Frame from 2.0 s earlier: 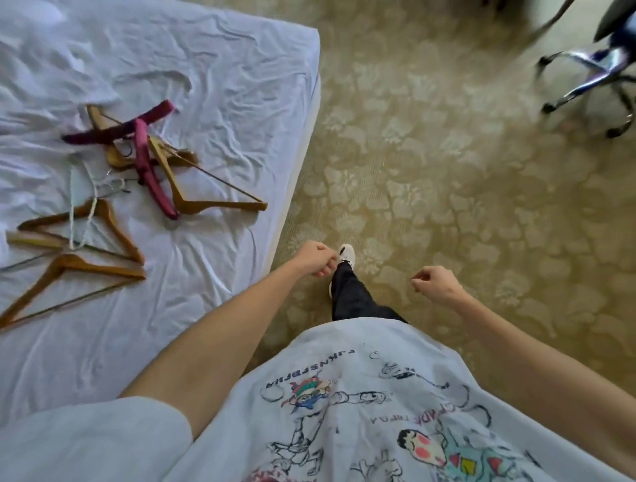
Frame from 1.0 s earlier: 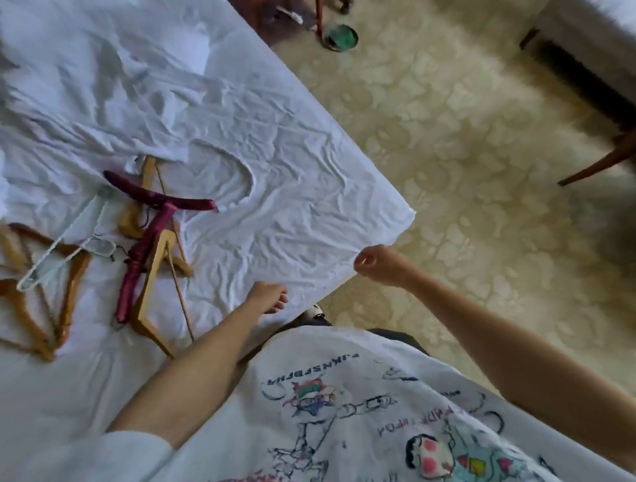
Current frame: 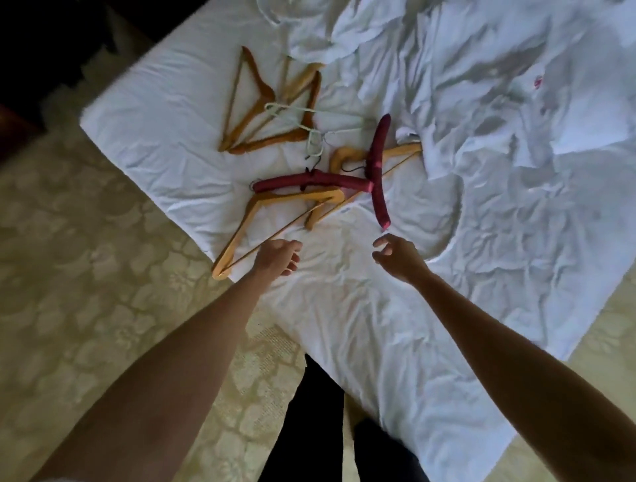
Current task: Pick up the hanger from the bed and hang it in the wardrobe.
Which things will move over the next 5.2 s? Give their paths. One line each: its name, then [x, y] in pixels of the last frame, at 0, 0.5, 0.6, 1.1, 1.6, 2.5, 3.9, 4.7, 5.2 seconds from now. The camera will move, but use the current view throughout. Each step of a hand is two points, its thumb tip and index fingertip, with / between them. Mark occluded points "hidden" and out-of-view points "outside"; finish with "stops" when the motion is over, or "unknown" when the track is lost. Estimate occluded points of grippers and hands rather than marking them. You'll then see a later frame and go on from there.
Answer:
wide wooden hanger: [258, 203] [258, 203] [256, 204] [269, 199] [278, 229] outside outside outside outside
burgundy padded hanger: [375, 171] [375, 171] [375, 162] [371, 189] [331, 200] outside outside outside outside
left hand: [299, 245]/[298, 253] [258, 223]/[242, 217] [253, 227]/[242, 225] [287, 217]/[278, 225] [292, 210]/[292, 224] outside outside outside outside
right hand: [376, 255]/[373, 249] [369, 206]/[379, 191] [371, 206]/[381, 195] [364, 209]/[370, 212] [321, 221]/[325, 235] outside outside outside outside

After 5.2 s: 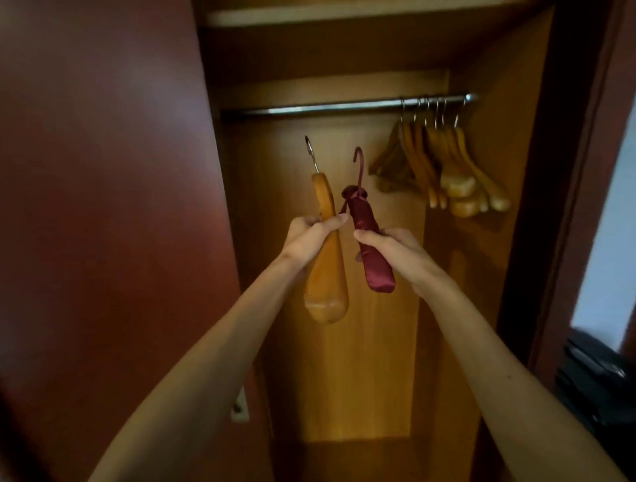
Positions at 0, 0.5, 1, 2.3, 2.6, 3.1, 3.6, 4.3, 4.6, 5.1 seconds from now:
wide wooden hanger: [327, 244] [339, 177] [348, 173] [364, 202] hidden hidden hidden hidden hidden hidden
burgundy padded hanger: [367, 234] [366, 166] [376, 157] [407, 172] hidden hidden hidden hidden hidden hidden
left hand: [348, 216]/[342, 230] [359, 147]/[355, 155] [368, 145]/[364, 154] [397, 298]/[399, 301] [431, 396]/[430, 398] outside outside unknown
right hand: [355, 230]/[355, 241] [356, 151]/[358, 162] [366, 150]/[368, 156] [407, 289]/[409, 293] [443, 390]/[442, 405] outside outside unknown

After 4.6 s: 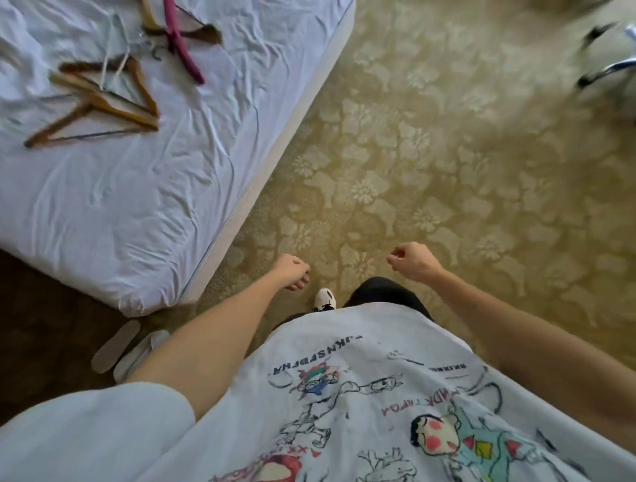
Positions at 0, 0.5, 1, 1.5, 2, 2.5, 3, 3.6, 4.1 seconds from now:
burgundy padded hanger: [177, 38] [177, 38] [177, 38] [177, 38] [177, 38] [177, 46] [182, 57] outside outside
wide wooden hanger: [156, 28] [156, 28] [156, 28] [156, 28] [156, 28] [156, 28] [153, 36] outside outside
left hand: [305, 269]/[308, 275] [349, 101]/[349, 108] [274, 61]/[278, 69] outside outside [168, 28]/[180, 37] [173, 41]/[183, 47] outside outside
right hand: [387, 256]/[392, 267] [424, 110]/[429, 121] outside/[315, 3] outside outside [154, 3]/[154, 9] [169, 41]/[171, 37] outside outside

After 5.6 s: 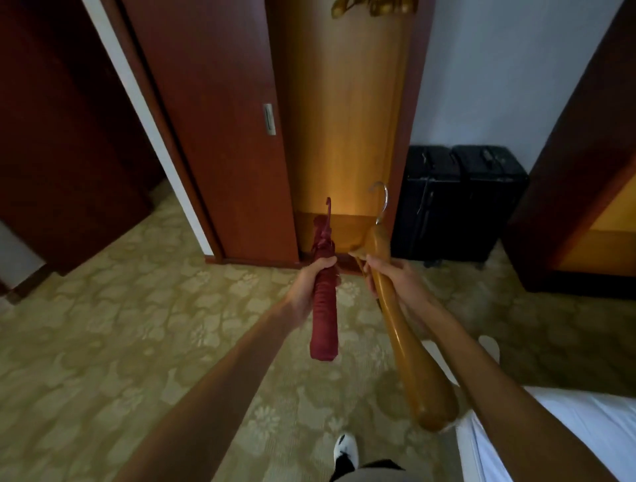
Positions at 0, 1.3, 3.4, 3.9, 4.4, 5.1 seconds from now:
burgundy padded hanger: [324, 283] [303, 108] outside outside outside hidden
wide wooden hanger: [395, 313] [323, 105] hidden hidden outside hidden
left hand: [340, 261]/[341, 274] [306, 92]/[309, 102] outside outside [331, 10]/[334, 14] [355, 162]/[354, 165]
right hand: [367, 255]/[362, 273] [312, 85]/[311, 93] unknown

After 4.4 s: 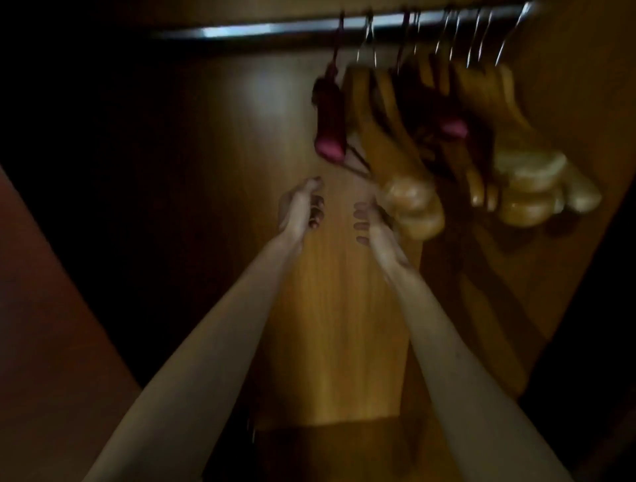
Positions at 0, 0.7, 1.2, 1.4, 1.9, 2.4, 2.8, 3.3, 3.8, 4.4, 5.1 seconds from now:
left hand: [319, 181]/[327, 185] outside outside outside unknown
right hand: [360, 203]/[351, 211] outside outside outside unknown

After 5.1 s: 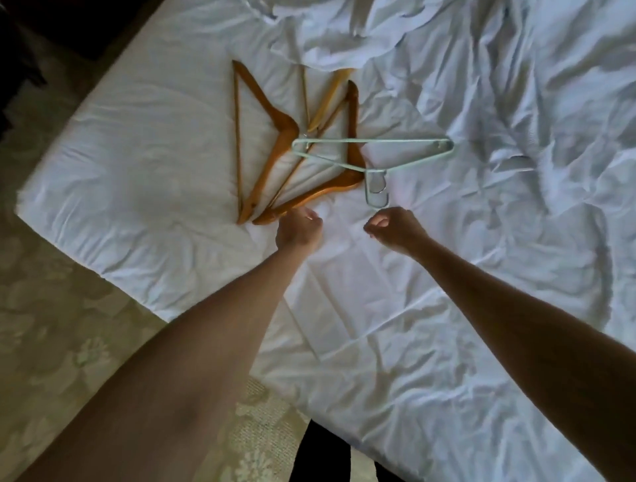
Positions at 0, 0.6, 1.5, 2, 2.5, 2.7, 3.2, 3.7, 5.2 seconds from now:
slim brown wooden hanger: [353, 176] [353, 186] [370, 179] [345, 234] hidden hidden hidden hidden hidden
mint green plastic hanger: [373, 153] [394, 172] [431, 206] [537, 227] hidden hidden hidden hidden hidden
left hand: [314, 214]/[313, 217] [312, 206]/[312, 195] [355, 219]/[345, 233] [392, 232]/[395, 257] unknown
right hand: [366, 229]/[369, 231] [371, 191]/[368, 189] [431, 235]/[427, 227] [554, 232]/[515, 271] unknown

